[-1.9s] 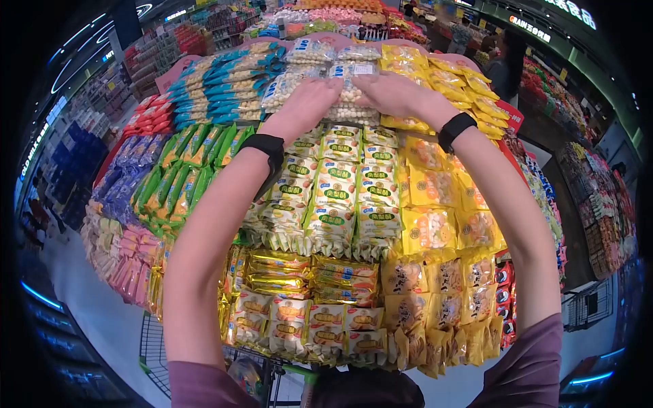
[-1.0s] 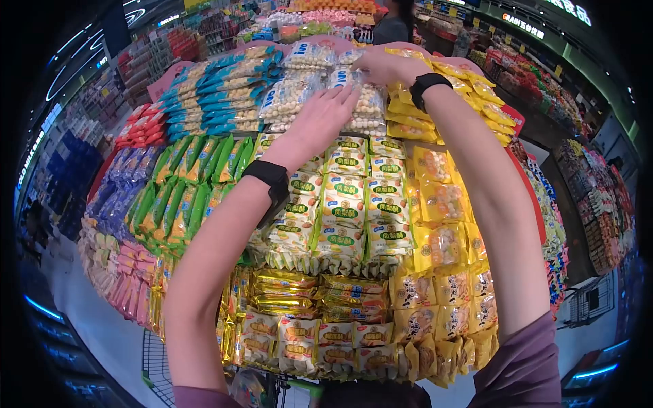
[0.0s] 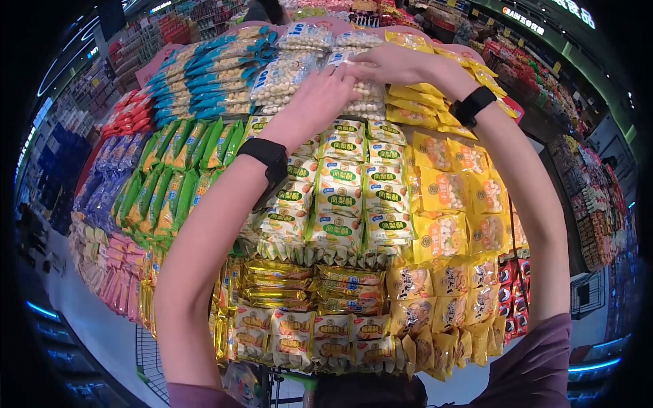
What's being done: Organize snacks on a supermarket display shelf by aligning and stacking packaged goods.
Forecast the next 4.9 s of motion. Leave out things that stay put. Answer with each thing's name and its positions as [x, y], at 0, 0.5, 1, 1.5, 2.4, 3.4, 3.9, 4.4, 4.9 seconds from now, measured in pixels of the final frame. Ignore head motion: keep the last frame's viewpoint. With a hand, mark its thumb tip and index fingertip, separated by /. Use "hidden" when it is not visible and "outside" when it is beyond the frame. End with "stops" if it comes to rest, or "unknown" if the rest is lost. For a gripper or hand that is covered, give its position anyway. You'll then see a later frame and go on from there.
shopping cart with green corners: [214, 372] [214, 372] [214, 372] [214, 372] [214, 372] [229, 407] [221, 392] stops
white and clear packet of round biscuits: [283, 75] [283, 75] [287, 76] [282, 79] [321, 102] hidden hidden hidden hidden
left hand: [356, 95]/[349, 77] [299, 93]/[301, 50] [258, 94]/[269, 71] [258, 95]/[270, 66] [308, 379]/[299, 367] outside [359, 385]/[358, 379] [364, 371]/[369, 356] [373, 366]/[380, 343]
right hand: [350, 70]/[354, 64] [339, 80]/[335, 55] [288, 90]/[292, 74] [287, 84]/[288, 69] [422, 175]/[409, 162] [422, 392]/[425, 385] [386, 375]/[390, 367] [387, 358]/[387, 348] [388, 362]/[390, 348]

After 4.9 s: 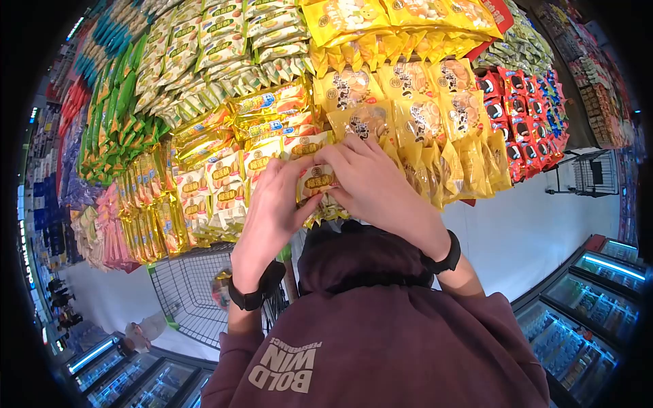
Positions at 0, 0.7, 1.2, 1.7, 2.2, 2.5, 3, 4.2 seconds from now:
white and yellow pastry packet: [319, 181] [340, 166] [334, 177] [321, 187] [315, 178] [310, 175] [304, 171] [304, 171]
left hand: [317, 198]/[311, 160] [309, 170]/[292, 148] [290, 163]/[295, 166] [287, 181]/[290, 181] [304, 196]/[300, 179] [310, 202]/[307, 188] [288, 287]/[281, 285] [259, 305]/[248, 299]
right hand: [334, 189]/[324, 163] [345, 157]/[350, 132] [352, 149]/[359, 165] [323, 200]/[323, 166] [323, 188]/[315, 169] [332, 196]/[314, 180] [277, 281]/[252, 279] [249, 294]/[249, 292]

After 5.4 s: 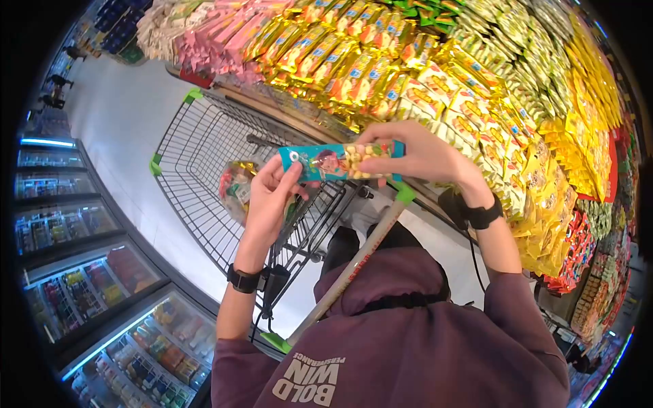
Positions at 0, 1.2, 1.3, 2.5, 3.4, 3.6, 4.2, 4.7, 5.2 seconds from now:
teal snack packet with cartoon child: [342, 161] [543, 161] [538, 157] [526, 140] [526, 127] [526, 126] [535, 138] [558, 170] [569, 186]
left hand: [297, 162]/[304, 159] [523, 117]/[516, 127] [516, 110]/[510, 120] [500, 130]/[514, 115] [506, 95]/[500, 64] [509, 112]/[502, 89] [512, 135]/[521, 112] [539, 169]/[544, 158] [561, 182]/[563, 122]
right hand: [365, 167]/[358, 155] [568, 164]/[555, 170] [565, 161]/[553, 168] [536, 161]/[548, 149] [543, 142]/[542, 128] [544, 140]/[545, 128] [540, 162]/[552, 146] [561, 204]/[576, 177] [564, 213]/[579, 196]

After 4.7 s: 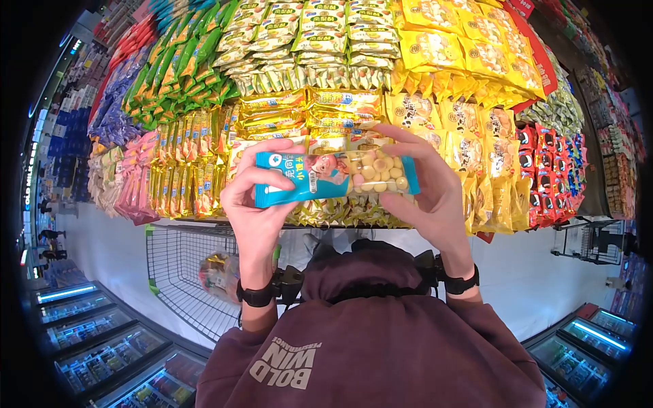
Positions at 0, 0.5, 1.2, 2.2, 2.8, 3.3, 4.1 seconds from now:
teal snack packet with cartoon child: [337, 173] [383, 168] [376, 176] [278, 181] [223, 201] [229, 158] outside
left hand: [311, 194]/[290, 189] [344, 187]/[297, 118] [334, 164]/[333, 171] [270, 199]/[241, 153] [222, 207]/[217, 190] [211, 149]/[216, 144] outside/[238, 4]
right hand: [380, 202]/[387, 148] [414, 198]/[428, 159] [416, 175]/[419, 166] [300, 198]/[306, 164] [228, 203]/[234, 189] [262, 175]/[240, 130] outside

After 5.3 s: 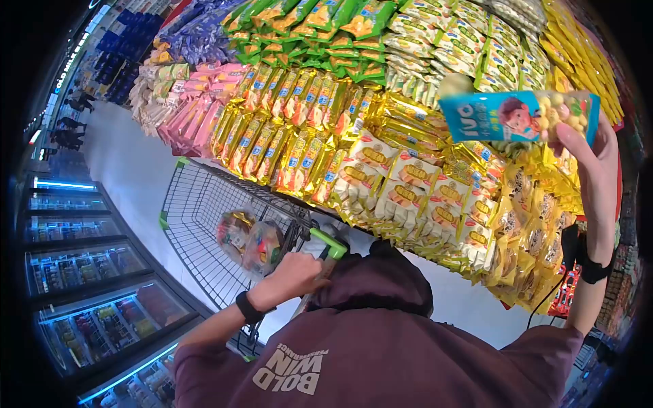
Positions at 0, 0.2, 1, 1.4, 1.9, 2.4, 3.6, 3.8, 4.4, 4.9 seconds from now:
teal snack packet with cartoon child: [520, 118] [532, 131] [429, 137] [394, 119] [429, 149] [392, 97] [201, 91] [214, 87] [233, 83] [237, 80]
shopping cart with green corners: [237, 240] [231, 238] [199, 228] [190, 217] [183, 205] [176, 199] [173, 193] stops
left hand: [330, 282]/[312, 269] [322, 277]/[310, 264] [259, 260]/[254, 247] [240, 240]/[234, 230] [221, 227]/[218, 215] [217, 209]/[206, 200] [193, 96]/[200, 88] [204, 85]/[215, 84] [208, 71]/[224, 97] [201, 57]/[239, 86]
right hand: [560, 123]/[556, 105] [571, 144]/[570, 126] [489, 161]/[501, 128] [447, 137]/[465, 114] [464, 164]/[483, 151] [427, 104]/[438, 95] [214, 105]/[236, 72] [221, 98]/[228, 57] [250, 74]/[260, 85] [260, 67]/[267, 78]

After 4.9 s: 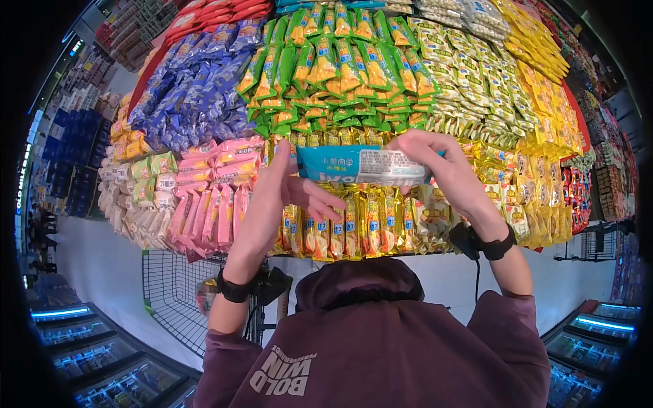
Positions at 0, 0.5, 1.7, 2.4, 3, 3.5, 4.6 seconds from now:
teal snack packet with cartoon child: [362, 166] [361, 165] outside outside outside outside hidden
left hand: [279, 140]/[329, 169] [321, 177]/[327, 156] outside outside outside outside [116, 176]/[122, 206]
right hand: [396, 150]/[387, 159] [390, 168]/[388, 135] outside outside outside outside [196, 80]/[212, 55]

